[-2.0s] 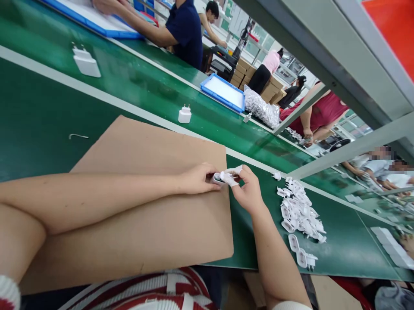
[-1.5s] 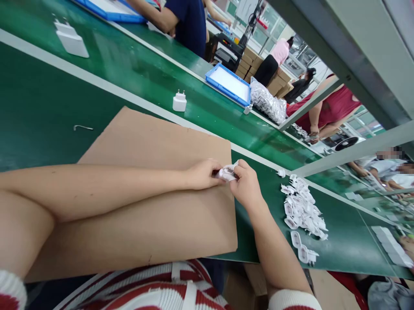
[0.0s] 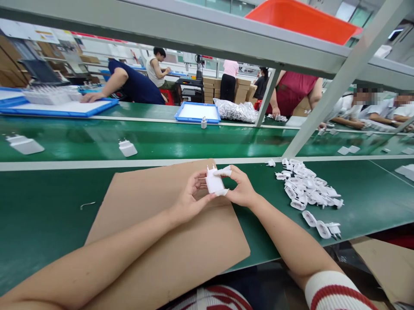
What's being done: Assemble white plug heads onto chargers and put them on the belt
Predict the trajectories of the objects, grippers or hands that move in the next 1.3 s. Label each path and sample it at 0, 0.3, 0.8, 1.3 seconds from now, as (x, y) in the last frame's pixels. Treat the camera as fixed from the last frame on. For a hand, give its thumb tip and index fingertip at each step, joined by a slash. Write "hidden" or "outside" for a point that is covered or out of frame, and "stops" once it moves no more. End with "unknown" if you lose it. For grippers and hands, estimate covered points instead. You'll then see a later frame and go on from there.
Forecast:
left hand: (214, 192)/(209, 172) (210, 201)/(210, 185) (211, 185)/(207, 170) (208, 178)/(211, 178)

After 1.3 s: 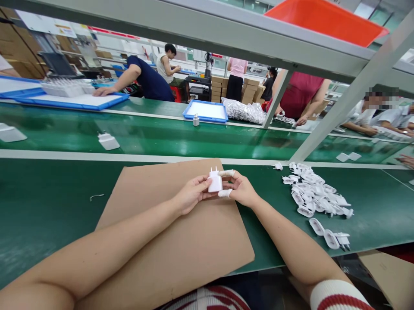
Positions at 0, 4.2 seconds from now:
open cardboard box of bagged parts: (389, 277) outside
left hand: (216, 178)/(218, 178) (225, 203)/(222, 194)

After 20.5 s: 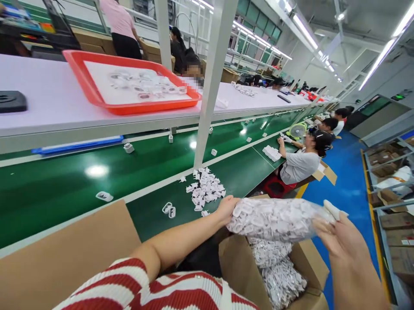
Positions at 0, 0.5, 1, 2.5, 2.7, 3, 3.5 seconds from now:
clear bag of white plug heads: (279, 219) (251, 191) (237, 178) (236, 173) stops
white charger body: (104, 196) (104, 196) (104, 196) (42, 209) (25, 213) (90, 213) (142, 216)
white charger body: (213, 152) (213, 152) (213, 152) (213, 152) (185, 157) (182, 168) (177, 190)
left hand: (244, 197)/(231, 202) (205, 201)/(206, 201) unknown

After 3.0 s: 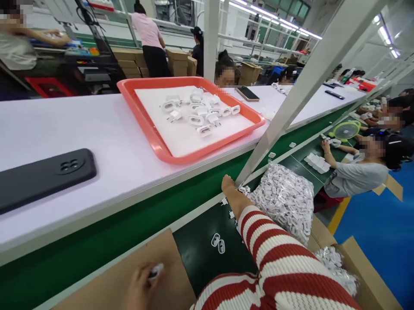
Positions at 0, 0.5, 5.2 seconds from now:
white charger body: (155, 271) (198, 261) (205, 274)
white charger body: (225, 192) (224, 222) (224, 259)
left hand: (163, 272)/(161, 268) (200, 261)/(201, 253) outside
right hand: (218, 183)/(221, 179) (228, 224)/(223, 220) outside

